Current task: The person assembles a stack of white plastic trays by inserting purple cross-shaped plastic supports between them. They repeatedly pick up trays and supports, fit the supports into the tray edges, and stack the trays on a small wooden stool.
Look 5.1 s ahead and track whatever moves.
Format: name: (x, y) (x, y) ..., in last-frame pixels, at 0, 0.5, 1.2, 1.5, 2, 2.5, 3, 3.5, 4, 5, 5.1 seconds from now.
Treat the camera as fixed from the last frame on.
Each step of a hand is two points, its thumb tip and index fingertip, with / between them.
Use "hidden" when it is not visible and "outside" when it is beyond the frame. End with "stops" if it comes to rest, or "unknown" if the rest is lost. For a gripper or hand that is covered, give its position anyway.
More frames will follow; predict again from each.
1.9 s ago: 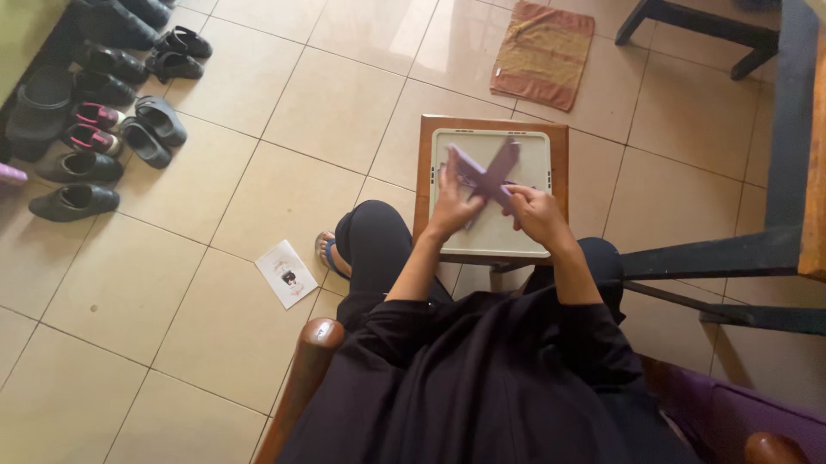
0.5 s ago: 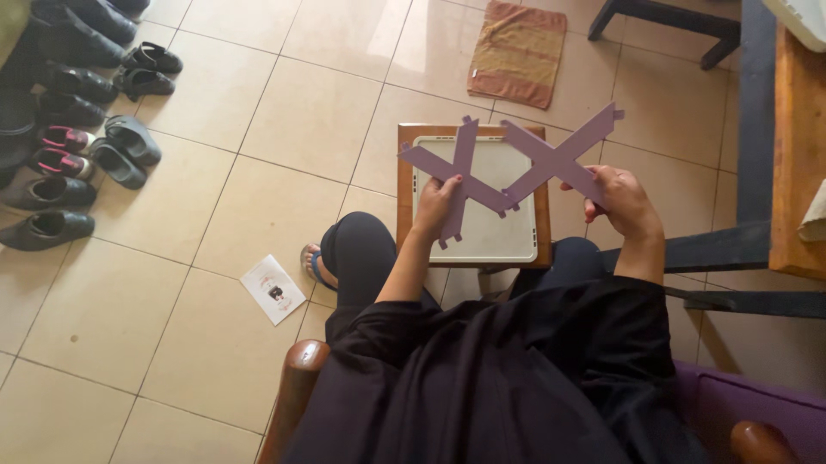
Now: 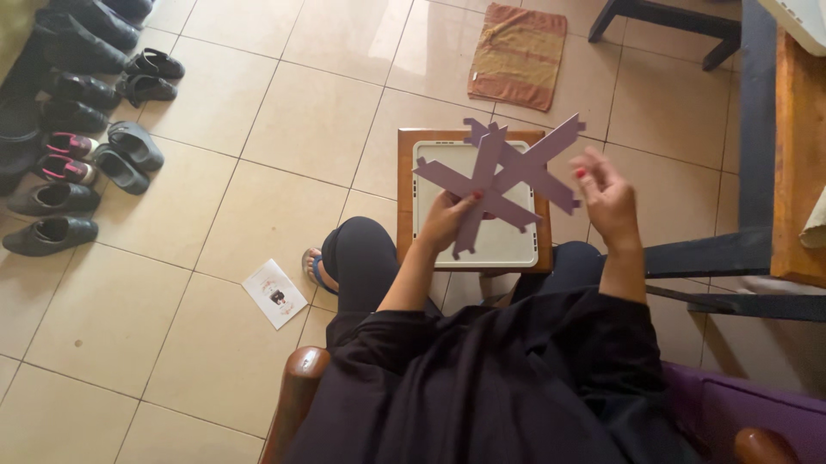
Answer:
purple cross-shaped support: (480, 195) (438, 179) (429, 205) (432, 207) (498, 202) (437, 191) (431, 201) (429, 201) (448, 196) (470, 196) (470, 195)
purple cross-shaped support: (527, 166) (540, 183) (566, 191) (568, 194) (532, 188) (574, 184) (570, 195) (565, 203) (556, 195) (523, 183) (525, 182)
left hand: (479, 191)/(485, 192) (437, 174)/(442, 171) (432, 200)/(430, 202) (434, 201)/(431, 202) (498, 203)/(501, 203) (440, 189)/(445, 190) (431, 196)/(430, 201) (430, 196)/(429, 199) (450, 191)/(451, 192) (471, 192)/(476, 177) (471, 192)/(476, 177)
right hand: (582, 173)/(586, 151) (542, 192)/(544, 186) (551, 199)/(560, 184) (554, 199)/(558, 185) (516, 191)/(548, 159) (578, 190)/(579, 180) (570, 192)/(570, 182) (549, 202)/(558, 185) (549, 203)/(539, 204) (588, 188)/(641, 163) (581, 199)/(596, 169)

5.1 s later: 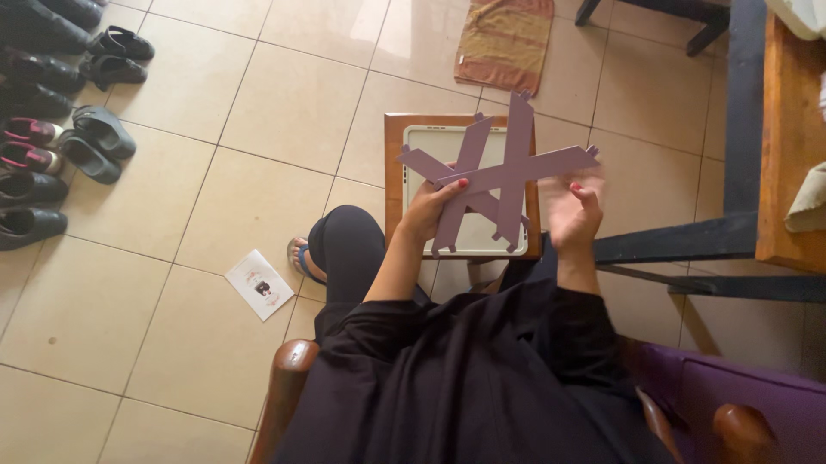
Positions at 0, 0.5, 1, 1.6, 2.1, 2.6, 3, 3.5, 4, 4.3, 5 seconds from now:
purple cross-shaped support: (461, 183) (398, 181) (353, 179) (354, 181) (352, 184) (361, 186) (362, 186) (365, 188) (364, 188) (348, 184) (452, 159)
purple cross-shaped support: (516, 170) (538, 165) (451, 184) (436, 179) (437, 184) (445, 176) (444, 176) (430, 179) (419, 187) (411, 177) (407, 184)
left hand: (462, 181)/(467, 165) (388, 168)/(403, 165) (348, 172)/(348, 162) (348, 173)/(351, 165) (349, 174)/(351, 167) (359, 178)/(361, 170) (360, 177)/(363, 171) (362, 178)/(365, 174) (361, 179)/(364, 174) (344, 174)/(345, 166) (447, 155)/(455, 132)
right hand: (572, 187)/(587, 157) (531, 169)/(531, 163) (439, 189)/(446, 175) (431, 186)/(436, 165) (434, 191)/(434, 169) (439, 181)/(439, 163) (439, 180)/(443, 161) (427, 186)/(431, 165) (419, 196)/(420, 177) (404, 189)/(414, 160) (503, 170)/(508, 146)

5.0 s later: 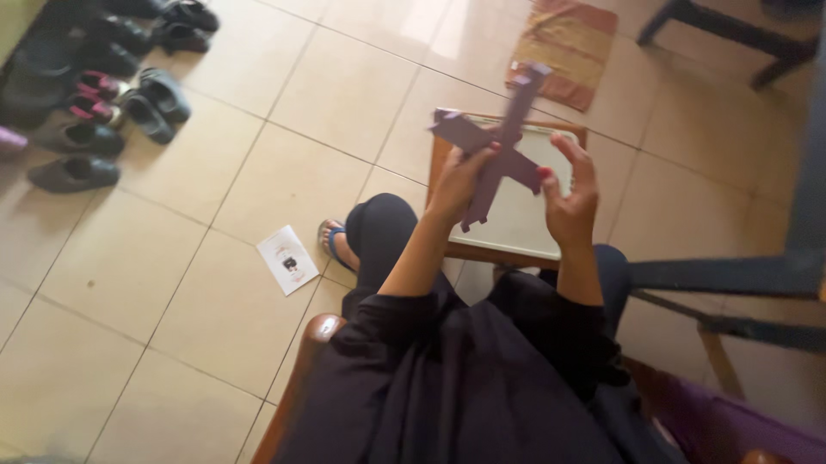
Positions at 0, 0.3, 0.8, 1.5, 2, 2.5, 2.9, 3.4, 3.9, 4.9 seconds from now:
purple cross-shaped support: (498, 155) (561, 173) (589, 172) (591, 173) (597, 191) (590, 199) (594, 206) (587, 189) (581, 185) (578, 186)
white plastic tray: (511, 193) (511, 193) (511, 193) (511, 193) (511, 193) (511, 193) (504, 187) (498, 181) stops
left hand: (494, 150)/(504, 128) (537, 175)/(534, 148) (527, 185)/(538, 181) (533, 209)/(545, 217) (469, 198)/(472, 187) (482, 224)/(469, 204) (507, 259)/(510, 237) (503, 247)/(499, 248) stops
right hand: (550, 171)/(559, 147) (561, 182)/(563, 175) (612, 181)/(590, 176) (563, 179)/(558, 171) (583, 191)/(584, 187) (575, 201)/(571, 201) (576, 204)/(573, 204) (569, 189)/(569, 190) (564, 188)/(558, 194) (562, 188)/(553, 203)

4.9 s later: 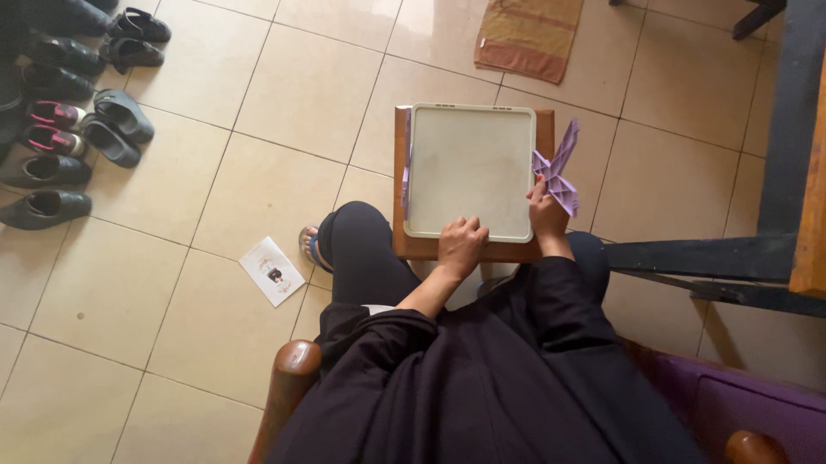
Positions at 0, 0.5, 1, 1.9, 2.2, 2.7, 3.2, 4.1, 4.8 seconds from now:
purple cross-shaped support: hidden hidden outside (562, 92) (488, 142) (487, 155) (491, 102) (488, 93) (486, 94)
left hand: (484, 238)/(481, 240) (482, 239)/(480, 242) (491, 233)/(488, 226) (507, 150)/(513, 132) (491, 142)/(500, 120) (505, 163)/(454, 127) (468, 225)/(458, 195) (455, 225)/(458, 214) (454, 225)/(458, 214)
right hand: (541, 176)/(533, 192) (537, 180)/(533, 194) (762, 99)/(748, 88) (576, 167)/(564, 169) (524, 194)/(512, 198) (483, 193)/(485, 169) (490, 108)/(497, 104) (495, 100)/(492, 92) (491, 101)/(489, 100)

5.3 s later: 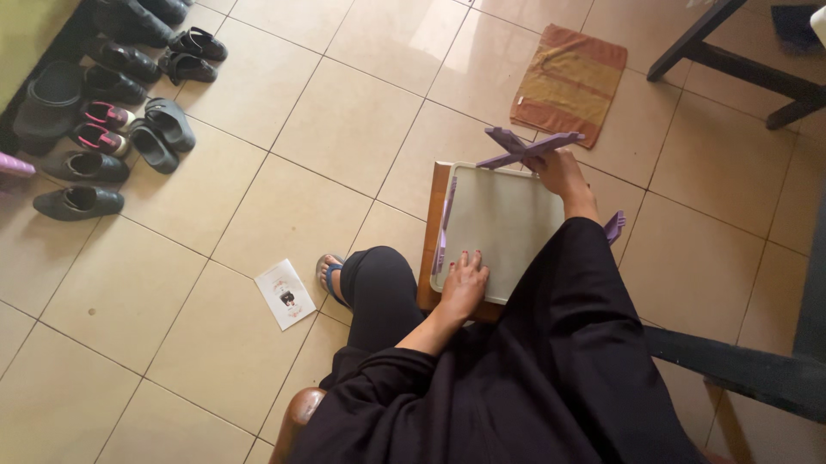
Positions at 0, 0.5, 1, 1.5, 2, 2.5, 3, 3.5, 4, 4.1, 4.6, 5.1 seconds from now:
left hand: (481, 277)/(481, 273) (480, 277)/(481, 272) (480, 276)/(482, 272) (480, 280)/(482, 274) (481, 278)/(482, 273) (481, 280)/(481, 275) (480, 278)/(481, 272) (482, 285)/(484, 275) (481, 287)/(482, 277) (479, 285)/(480, 277) (527, 152)/(489, 130) (530, 164)/(503, 147)
right hand: (525, 160)/(527, 153) (529, 158)/(528, 150) (526, 159)/(526, 153) (535, 169)/(533, 162) (525, 165)/(534, 155) (496, 156)/(526, 148) (499, 152)/(533, 146) (485, 171)/(487, 172) (481, 173)/(484, 172) (477, 174)/(477, 167) (549, 172)/(548, 166) (543, 170)/(543, 172)

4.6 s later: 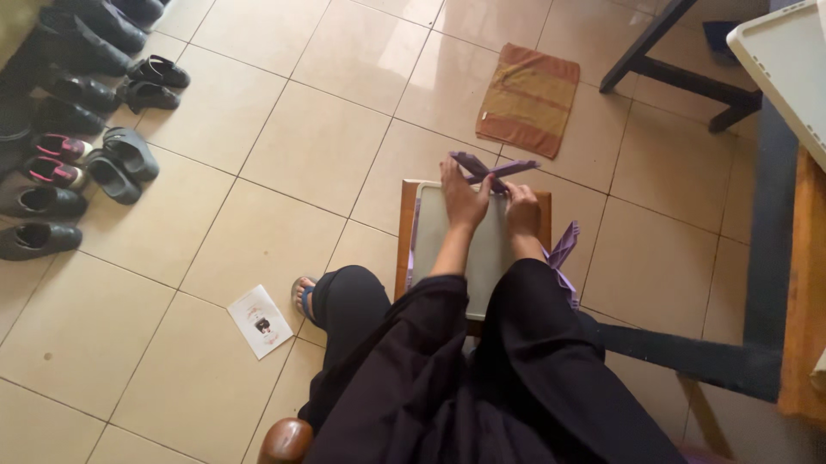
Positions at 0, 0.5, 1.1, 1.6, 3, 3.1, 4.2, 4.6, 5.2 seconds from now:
purple cross-shaped support: (555, 264) (555, 264) (555, 264) (581, 301) (493, 330) (499, 331) (518, 309) (481, 317) (506, 330)
purple cross-shaped support: (412, 258) (412, 258) (412, 258) (413, 249) (442, 176) (468, 166) (480, 147) (489, 155) (472, 166)
purple cross-shaped support: (488, 175) (487, 182) (488, 182) (527, 175) (467, 207) (478, 208) (507, 240) (511, 263) (506, 269)
white plastic tray: (475, 251) (475, 251) (475, 251) (502, 224) (529, 218) (542, 227) (562, 231) (568, 248) (565, 252)
left hand: (491, 175)/(453, 156) (495, 185)/(468, 170) (501, 183)/(470, 159) (541, 183)/(516, 166) (511, 206)/(521, 214) (522, 219)/(530, 228) (539, 213)/(539, 206) (544, 239)/(538, 228) (546, 228)/(535, 208)
right hand: (514, 191)/(513, 186) (509, 190)/(508, 191) (502, 204)/(525, 183) (690, 259)/(687, 231) (596, 263)/(585, 223) (598, 223)/(574, 195) (567, 239)/(580, 203) (550, 216)/(591, 223) (558, 204)/(572, 207)

